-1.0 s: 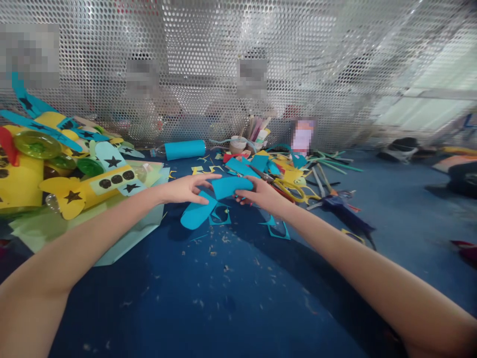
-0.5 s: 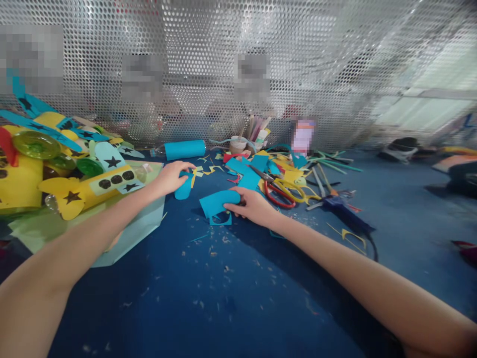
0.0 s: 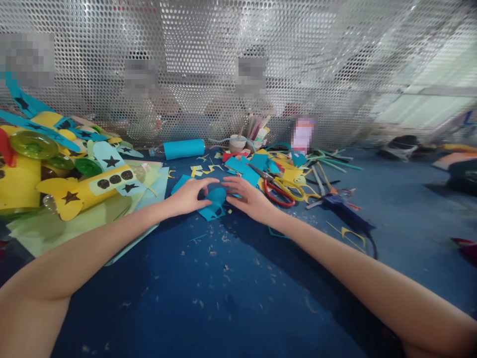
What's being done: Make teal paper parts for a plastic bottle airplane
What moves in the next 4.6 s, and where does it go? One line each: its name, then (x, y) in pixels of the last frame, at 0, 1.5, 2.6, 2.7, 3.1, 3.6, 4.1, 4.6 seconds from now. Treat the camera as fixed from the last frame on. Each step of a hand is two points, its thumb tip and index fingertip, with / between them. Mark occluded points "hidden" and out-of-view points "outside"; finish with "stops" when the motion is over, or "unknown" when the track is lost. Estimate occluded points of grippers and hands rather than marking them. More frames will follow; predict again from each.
teal paper strip: (214, 200) (207, 196) (223, 194) (223, 195) (224, 200) (223, 198) (233, 188) (234, 187)
left hand: (211, 201)/(220, 182) (214, 185)/(218, 181) (224, 199)/(227, 195) (224, 200)/(227, 198) (223, 200)/(208, 206) (222, 194)/(209, 205) (224, 200)/(222, 201) (220, 194)/(218, 197)
right hand: (228, 198)/(222, 181) (221, 228)/(207, 223) (226, 194)/(237, 196) (227, 192)/(235, 191) (233, 186)/(238, 188) (236, 184)/(241, 189) (247, 179)/(252, 184) (249, 177)/(255, 182)

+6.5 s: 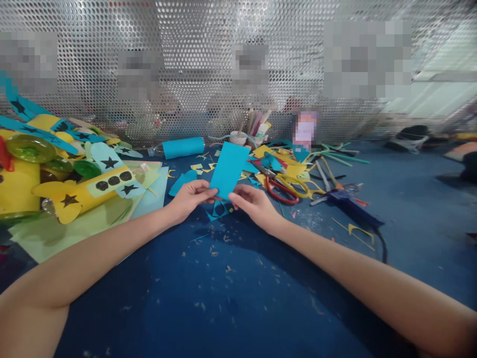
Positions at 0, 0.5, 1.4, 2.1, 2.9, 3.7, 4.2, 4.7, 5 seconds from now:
teal paper strip: (229, 171) (230, 170) (226, 175) (220, 167) (212, 187) (223, 184) (213, 207) (232, 191) (232, 214)
left hand: (219, 191)/(212, 190) (221, 193)/(212, 191) (223, 202)/(219, 198) (221, 193)/(212, 190) (212, 180)/(214, 179) (212, 181)/(211, 181) (222, 192)/(224, 197) (198, 174)/(210, 193) (215, 176)/(226, 178)
right hand: (228, 192)/(231, 199) (224, 198)/(229, 206) (222, 202)/(225, 203) (229, 191)/(230, 198) (235, 194)/(236, 199) (250, 172)/(248, 188) (224, 201)/(217, 185) (254, 170)/(259, 174) (245, 175)/(248, 175)

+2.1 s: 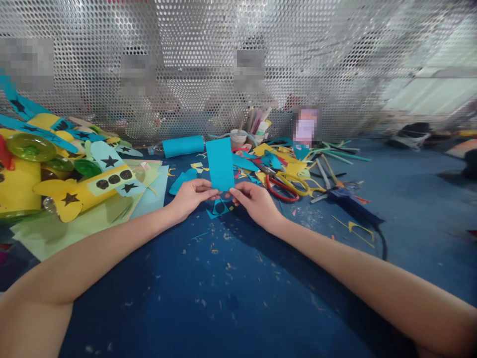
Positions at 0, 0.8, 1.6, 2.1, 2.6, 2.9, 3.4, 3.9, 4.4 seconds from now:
teal paper strip: (221, 165) (212, 185) (223, 182) (213, 205) (232, 189) (232, 212) (224, 210) (213, 198) (210, 195)
left hand: (221, 191)/(213, 188) (213, 178)/(214, 177) (212, 179)/(211, 179) (222, 190)/(224, 195) (199, 172)/(210, 191) (215, 173)/(226, 176) (227, 205)/(238, 184) (215, 193)/(221, 169) (214, 189)/(217, 166)
right hand: (229, 189)/(230, 196) (235, 192)/(236, 197) (251, 170)/(249, 186) (224, 199)/(217, 184) (255, 168)/(259, 172) (246, 173)/(249, 173) (261, 172)/(268, 168) (267, 180)/(278, 179) (268, 174)/(281, 167)

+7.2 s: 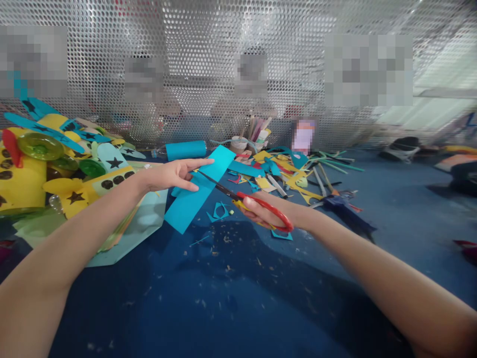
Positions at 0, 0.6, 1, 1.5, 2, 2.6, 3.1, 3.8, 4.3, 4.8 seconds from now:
teal paper strip: (200, 189) (198, 189) (196, 193) (188, 204) (194, 223) (212, 213) (217, 201) (225, 197) (224, 202) (224, 202)
rectangular teal paper offcut: hidden hidden hidden (208, 163) (227, 181) (252, 169) (252, 178) stops
red and yellow scissors: (249, 203) (245, 201) (244, 201) (259, 189) (267, 194) (272, 193) stops
left hand: (200, 190)/(216, 160) (199, 190)/(215, 161) (199, 191)/(214, 162) (199, 192)/(210, 160) (210, 210)/(230, 178) (216, 199)/(220, 181) (215, 188)/(209, 179) (222, 194)/(220, 191) (222, 198)/(218, 199) (222, 197)/(219, 201)
right hand: (239, 198)/(255, 217) (232, 199)/(257, 212) (232, 200)/(255, 213) (245, 186)/(260, 201) (252, 175)/(255, 170) (261, 177)/(262, 170) (228, 210)/(221, 202) (226, 200)/(239, 203) (229, 195)/(231, 194) (229, 196)/(235, 200)

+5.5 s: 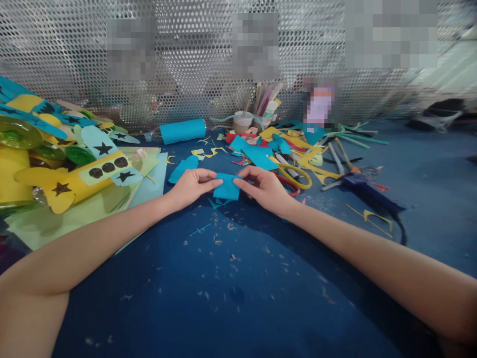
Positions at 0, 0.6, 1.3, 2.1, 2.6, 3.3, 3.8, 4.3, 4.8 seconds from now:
teal paper strip: (227, 187) (227, 187) (227, 188) (231, 173) (237, 174) (228, 166) (227, 166) (222, 177) (217, 179)
left hand: (224, 182)/(221, 185) (224, 182)/(219, 186) (224, 182)/(219, 187) (228, 183)/(223, 184) (230, 184)/(227, 187) (227, 177)/(218, 176) (228, 177)/(230, 175) (226, 182)/(219, 177) (231, 191)/(227, 168)
right hand: (232, 180)/(238, 184) (233, 179)/(238, 183) (233, 180)/(238, 183) (243, 167)/(240, 169) (227, 187)/(229, 179) (233, 175)/(240, 183) (236, 174)/(242, 184) (235, 180)/(239, 178) (227, 193)/(225, 183)

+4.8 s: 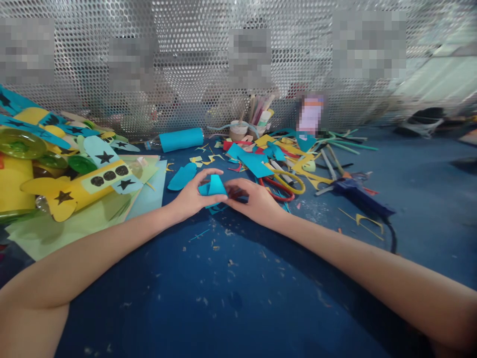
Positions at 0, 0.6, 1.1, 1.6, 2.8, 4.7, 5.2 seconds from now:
teal paper strip: (214, 186) (232, 183) (226, 187) (221, 187) (205, 161) (211, 174) (209, 174)
red and yellow scissors: (280, 180) (280, 180) (280, 180) (273, 188) (264, 181) hidden hidden
left hand: (227, 198)/(223, 176) (221, 188)/(218, 167) (223, 198)/(222, 184) (220, 194)/(222, 171) (205, 171)/(205, 143) (210, 182)/(219, 150) (209, 182)/(218, 152)
right hand: (224, 199)/(221, 190) (234, 185)/(233, 190) (232, 184)/(243, 176) (273, 186)/(277, 181) (246, 177)/(261, 192) unknown

